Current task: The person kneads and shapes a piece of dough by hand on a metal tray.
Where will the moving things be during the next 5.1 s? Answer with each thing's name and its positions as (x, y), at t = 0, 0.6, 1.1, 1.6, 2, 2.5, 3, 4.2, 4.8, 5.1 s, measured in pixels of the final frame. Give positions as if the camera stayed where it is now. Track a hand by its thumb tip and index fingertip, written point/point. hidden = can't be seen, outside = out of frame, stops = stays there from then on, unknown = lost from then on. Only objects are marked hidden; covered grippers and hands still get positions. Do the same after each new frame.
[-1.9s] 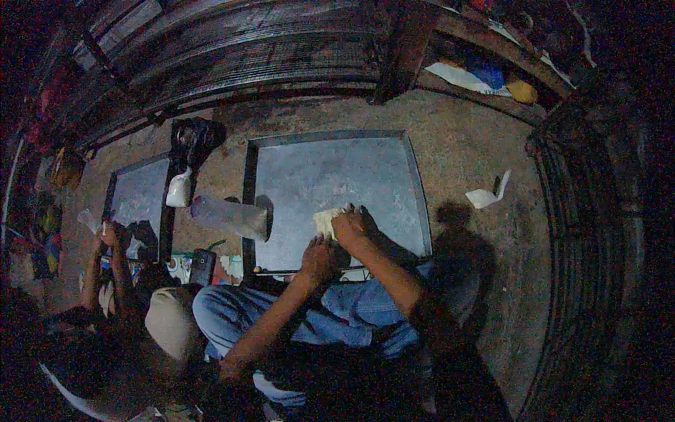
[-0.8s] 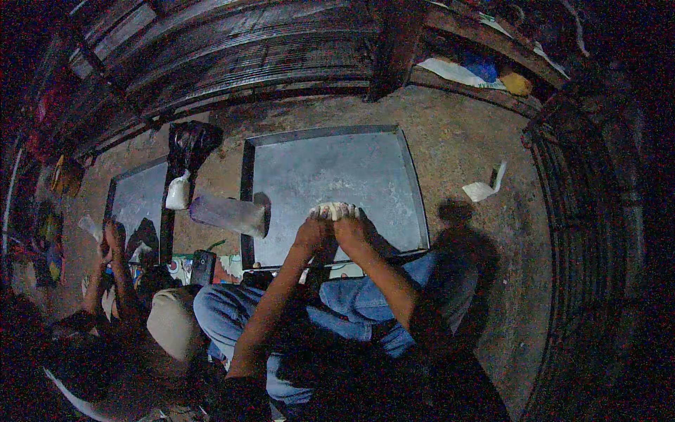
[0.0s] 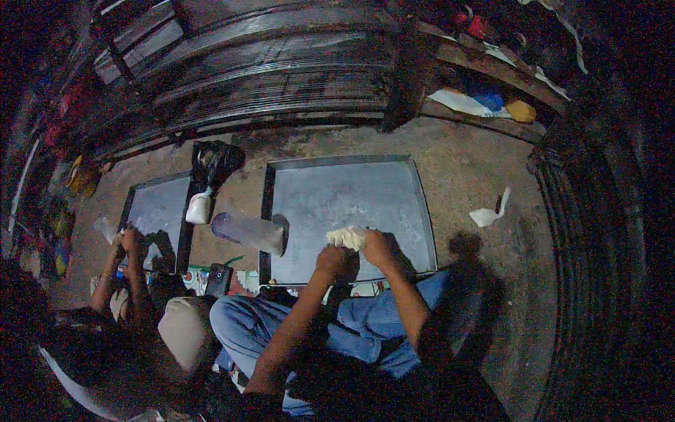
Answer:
left hand: (346, 262)/(345, 254) (329, 261)/(330, 255) (337, 246)/(338, 232) (349, 253)/(342, 236) (346, 262)/(344, 248) (353, 258)/(347, 249) (358, 267)/(355, 265) (348, 275)/(343, 271) (354, 277)/(350, 274) (360, 270)/(356, 268)
right hand: (365, 245)/(366, 241) (345, 269)/(346, 265) (351, 265)/(351, 260) (356, 261)/(354, 252) (361, 260)/(354, 252) (347, 247)/(346, 235) (352, 234)/(353, 229) (351, 241)/(348, 230) (359, 243)/(360, 241) (363, 227)/(363, 224)

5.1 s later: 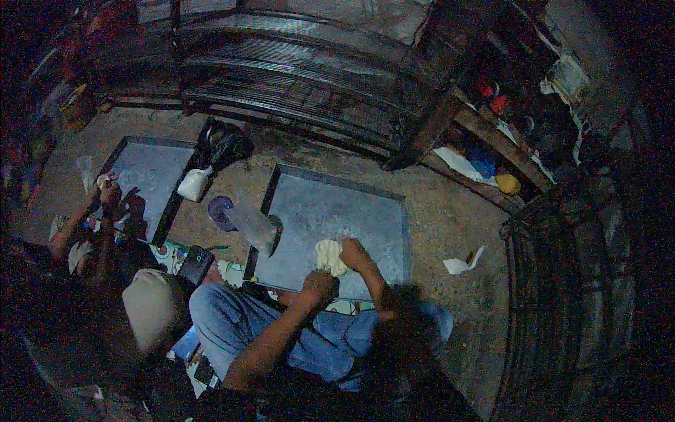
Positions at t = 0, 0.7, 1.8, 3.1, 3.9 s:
left hand: (331, 290)/(327, 287) (325, 268)/(319, 258) (316, 277)/(317, 268) (321, 282)/(318, 273) (324, 285)/(323, 276)
right hand: (343, 250)/(343, 246) (339, 251)/(331, 242) (345, 260)/(346, 248) (337, 288)/(332, 279) (345, 286)/(337, 276)

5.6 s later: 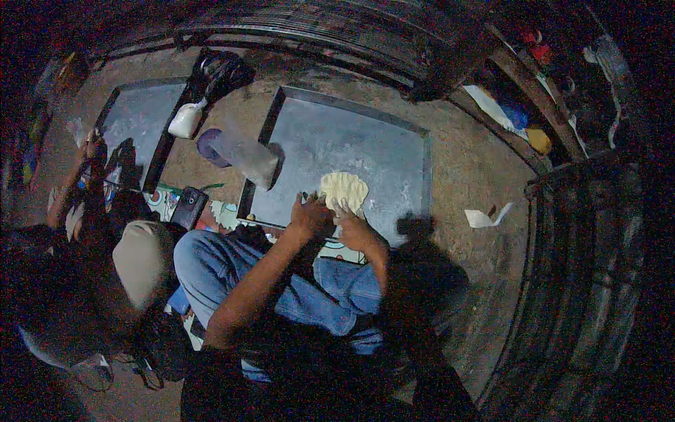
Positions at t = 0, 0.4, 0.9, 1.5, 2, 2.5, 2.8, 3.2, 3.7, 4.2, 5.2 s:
left hand: (329, 221)/(327, 215) (332, 217)/(330, 213) (328, 210)/(329, 191) (332, 210)/(331, 190) (332, 197)/(323, 179) (337, 196)/(334, 178) (335, 189)/(333, 172) (342, 194)/(341, 175) (342, 189)/(342, 171) (346, 216)/(345, 198) (337, 205)/(336, 192)
right hand: (344, 231)/(336, 218) (354, 219)/(355, 208) (359, 226)/(356, 211) (369, 209)/(371, 202) (365, 205)/(365, 188) (368, 200)/(366, 192) (357, 197)/(352, 174) (357, 189)/(354, 180) (350, 204)/(350, 192) (358, 204)/(351, 188) (353, 210)/(349, 202)

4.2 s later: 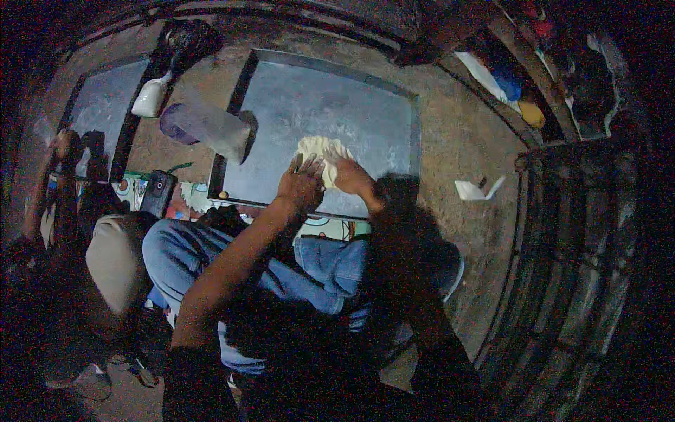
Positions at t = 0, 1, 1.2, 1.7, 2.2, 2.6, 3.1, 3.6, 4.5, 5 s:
left hand: (325, 188)/(324, 169) (316, 177)/(315, 163) (319, 172)/(316, 163) (312, 184)/(312, 169) (301, 194)/(299, 181) (299, 182)/(291, 171) (308, 182)/(300, 178) (309, 170)/(300, 164) (305, 158)/(307, 158) (297, 191)/(299, 189)
right hand: (338, 174)/(331, 157) (333, 180)/(329, 172) (335, 176)/(327, 159) (339, 185)/(340, 180) (342, 191)/(341, 184) (340, 172)/(337, 160) (320, 181)/(327, 153) (313, 185)/(319, 161) (313, 177)/(321, 160) (324, 166)/(332, 164)

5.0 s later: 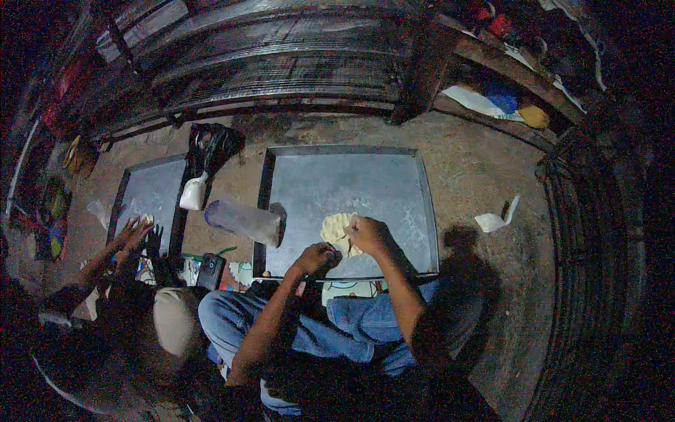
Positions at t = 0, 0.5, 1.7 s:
left hand: (330, 257)/(333, 254) (341, 247)/(343, 248) (346, 248)/(345, 256)
right hand: (347, 232)/(355, 228) (357, 238)/(355, 232) (364, 226)/(363, 216)

